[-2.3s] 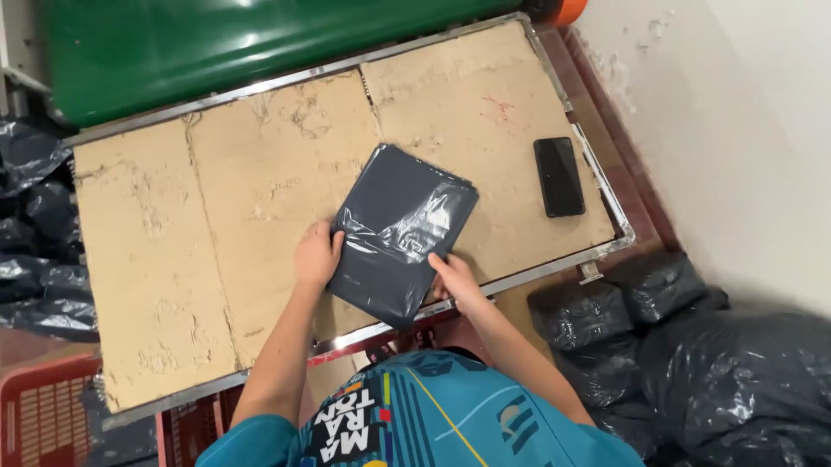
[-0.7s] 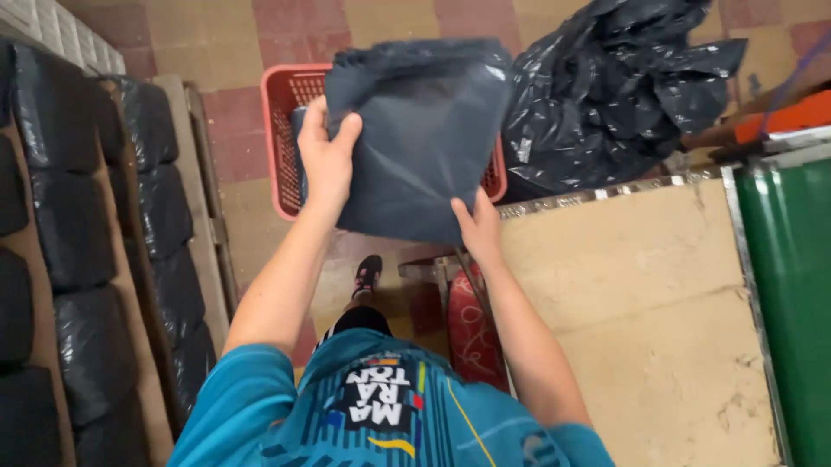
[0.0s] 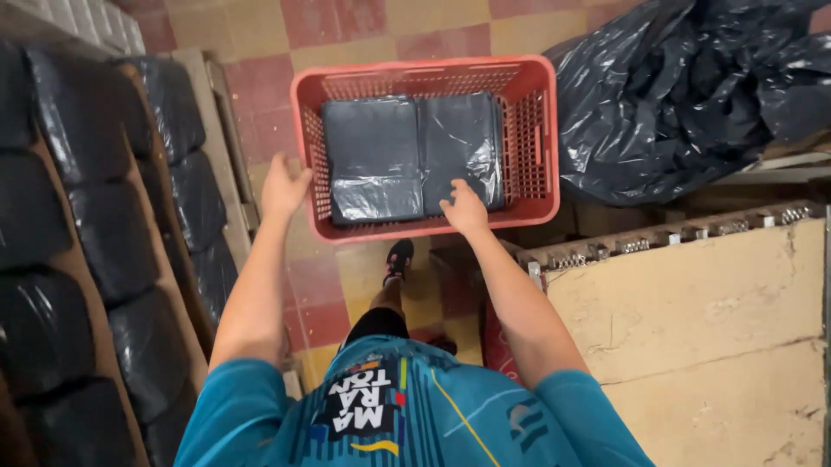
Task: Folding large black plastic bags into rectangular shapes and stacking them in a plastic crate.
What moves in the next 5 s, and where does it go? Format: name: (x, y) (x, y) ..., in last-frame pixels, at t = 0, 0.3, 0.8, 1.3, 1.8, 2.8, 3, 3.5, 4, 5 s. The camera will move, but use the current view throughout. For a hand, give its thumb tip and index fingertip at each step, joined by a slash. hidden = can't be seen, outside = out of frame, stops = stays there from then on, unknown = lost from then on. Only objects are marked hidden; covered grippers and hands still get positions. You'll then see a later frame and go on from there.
left hand: (310, 168)/(285, 153) (359, 207)/(352, 198) (599, 400)/(599, 386) (653, 452)/(673, 432) (634, 428)/(655, 408) (634, 440)/(657, 427) (637, 442)/(659, 429) (639, 445)/(661, 432) (640, 445)/(660, 432) (721, 447)/(720, 441)
right hand: (442, 202)/(452, 184) (472, 245)/(474, 226) outside outside outside outside stops

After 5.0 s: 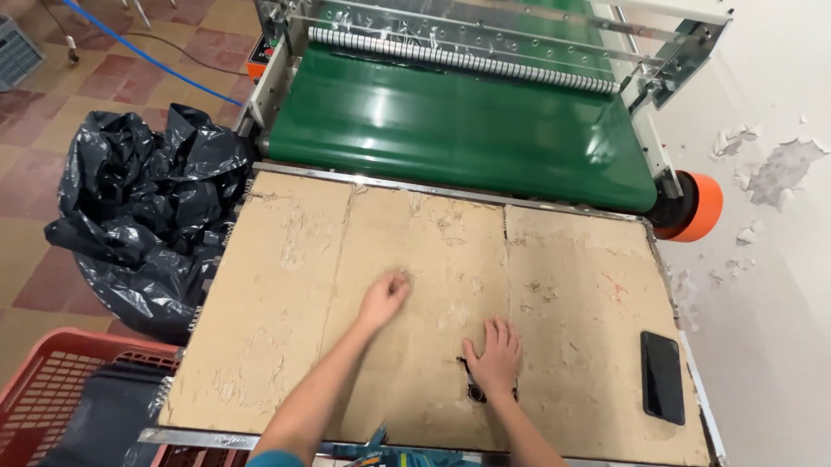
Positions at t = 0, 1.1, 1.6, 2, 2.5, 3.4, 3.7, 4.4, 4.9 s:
black plastic bag bundle: (422, 29) (424, 164) (404, 334) (399, 369) outside (427, 261) (435, 264) (456, 298) (463, 318)
left hand: (405, 287)/(406, 284) (387, 214)/(387, 214) (264, 379)/(253, 370) (214, 431)/(210, 422) outside (272, 329)/(261, 333) (276, 344)/(263, 342) (260, 385)/(248, 401) (260, 385)/(250, 411)
right hand: (466, 341)/(486, 320) (501, 325)/(498, 320) (549, 375)/(538, 369) (529, 457)/(539, 442) unknown

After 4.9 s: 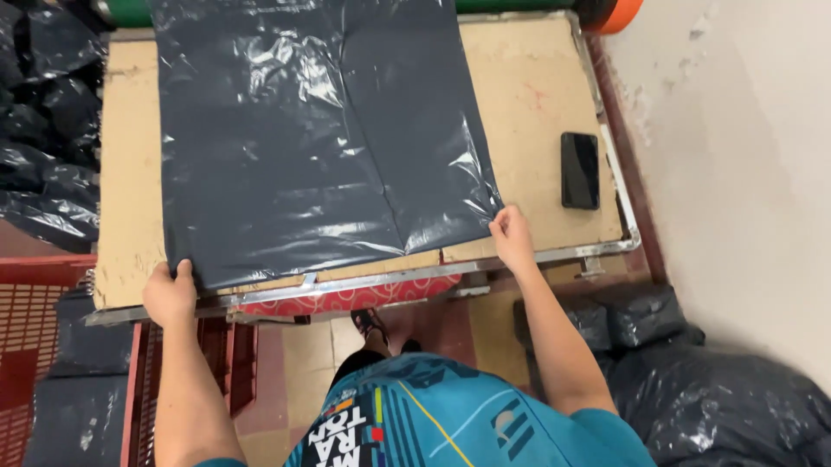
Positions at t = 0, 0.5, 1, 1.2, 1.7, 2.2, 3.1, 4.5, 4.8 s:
black plastic bag bundle: (325, 136) (317, 133) (313, 135) (315, 141) (310, 141) (314, 136) (318, 171) (321, 176) (284, 119)
left hand: (181, 259)/(179, 283) (182, 271)/(164, 276) (260, 162)/(234, 139) (290, 136)/(277, 106) (281, 89)/(263, 60) (276, 87)/(261, 64) (163, 120)/(163, 125) (173, 96)/(164, 90) (83, 77)/(101, 70)
right hand: (495, 220)/(500, 223) (489, 236)/(496, 226) (389, 149)/(397, 121) (339, 139)/(336, 109) (404, 35)/(428, 19) (419, 30)/(441, 21) (454, 87)/(450, 89) (441, 65)/(446, 58) (475, 47)/(472, 47)

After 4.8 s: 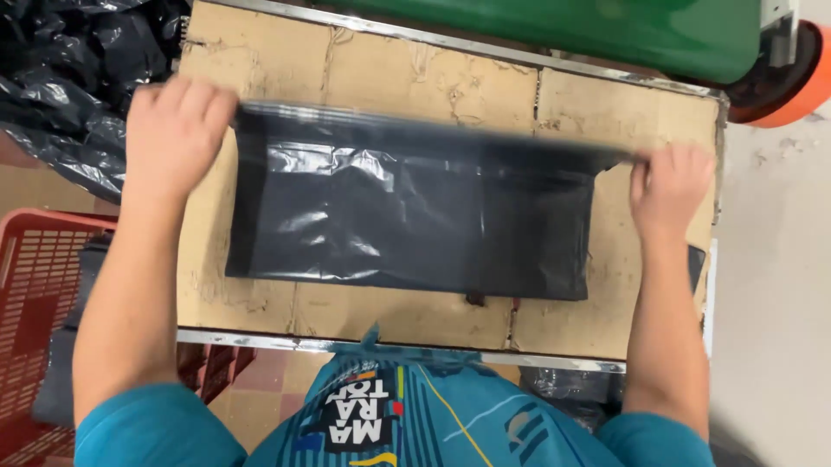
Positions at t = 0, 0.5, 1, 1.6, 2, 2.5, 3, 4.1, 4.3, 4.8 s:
black plastic bag bundle: (413, 201) (412, 242) (416, 252) (413, 246) (415, 238) (412, 245) (491, 256) (494, 259) (519, 299) (295, 335)
left hand: (201, 111)/(224, 107) (245, 277)/(246, 286) (349, 289)/(347, 268) (363, 236)/(353, 196) (335, 208)/(315, 162) (306, 302)/(305, 297) (403, 203)/(407, 233) (514, 196)/(509, 180) (532, 239)/(526, 229) (201, 423)/(169, 421)
right hand: (645, 162)/(642, 163) (572, 292)/(568, 298) (473, 309)/(481, 284) (456, 236)/(478, 207) (504, 217)/(535, 195) (353, 308)/(349, 265) (450, 306)/(431, 294) (527, 326)/(523, 317) (531, 318)/(532, 301) (382, 310)/(381, 282)

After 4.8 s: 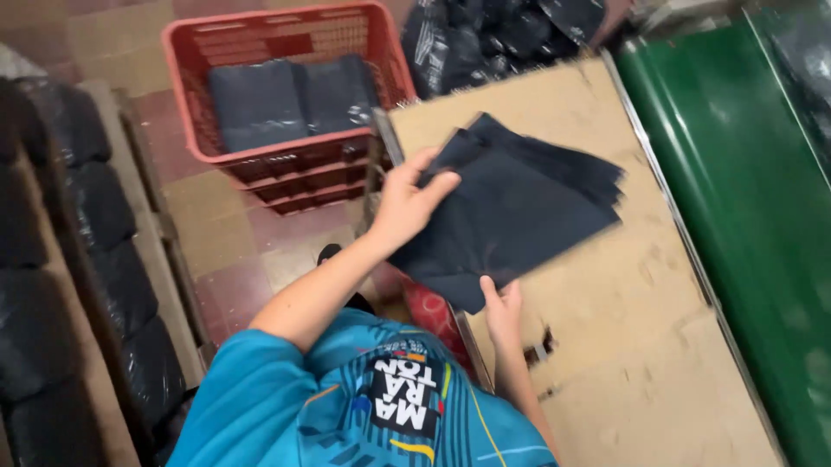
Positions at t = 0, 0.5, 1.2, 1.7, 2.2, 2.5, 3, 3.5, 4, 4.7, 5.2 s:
black plastic bag bundle: (500, 214) (253, 23) (241, 76) (244, 84) (257, 85) (270, 94) stops
left hand: (455, 174)/(453, 152) outside (210, 82)/(200, 63) (245, 151)/(247, 106) (259, 149)/(258, 112) (291, 123)/(292, 120) (396, 200)/(400, 202) (425, 347)/(424, 347) (479, 255)/(475, 249) (501, 187)/(497, 172) (506, 179)/(503, 172)
right hand: (487, 281)/(502, 270) (321, 111)/(331, 95) (297, 137)/(298, 117) (293, 138)/(262, 101) (289, 134)/(275, 107) (289, 138)/(288, 126) (484, 294)/(494, 287) (548, 408)/(570, 406) (540, 381)/(580, 387) (569, 338)/(599, 355) (567, 339)/(601, 354)

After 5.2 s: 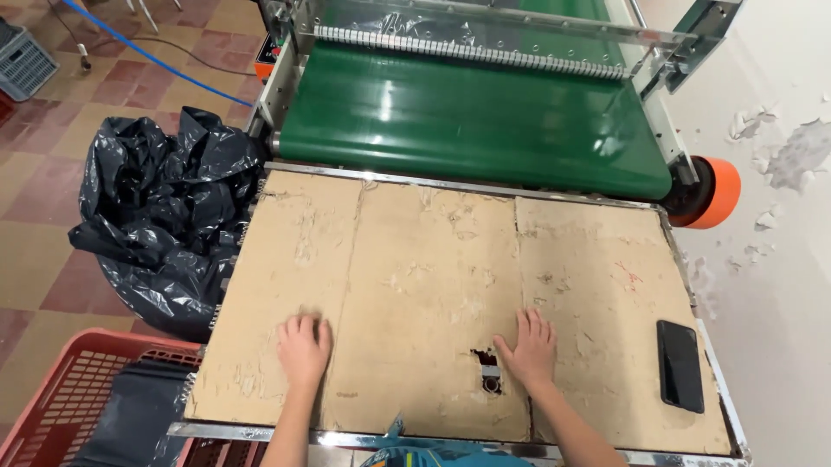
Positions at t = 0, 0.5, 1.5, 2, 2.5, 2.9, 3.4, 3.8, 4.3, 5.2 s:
black plastic bag bundle: (435, 23) (435, 23) (428, 196) (445, 391) (422, 255) (423, 242) (425, 268) (419, 279) (418, 286) (423, 285)
left hand: (325, 321)/(318, 318) (390, 201)/(389, 207) (350, 260)/(354, 261) (222, 436)/(212, 452) (312, 280)/(281, 257) (270, 329)/(260, 335) (270, 367)/(259, 373) (252, 398)/(243, 400) (375, 290)/(359, 262) (398, 242)/(389, 225)
right hand: (495, 335)/(519, 309) (496, 337)/(519, 311) (534, 311)/(575, 285) outside (551, 301)/(561, 303) (575, 336)/(582, 341) (588, 386)/(596, 386) (586, 402)/(600, 401) (459, 314)/(474, 288) (528, 195)/(548, 187)

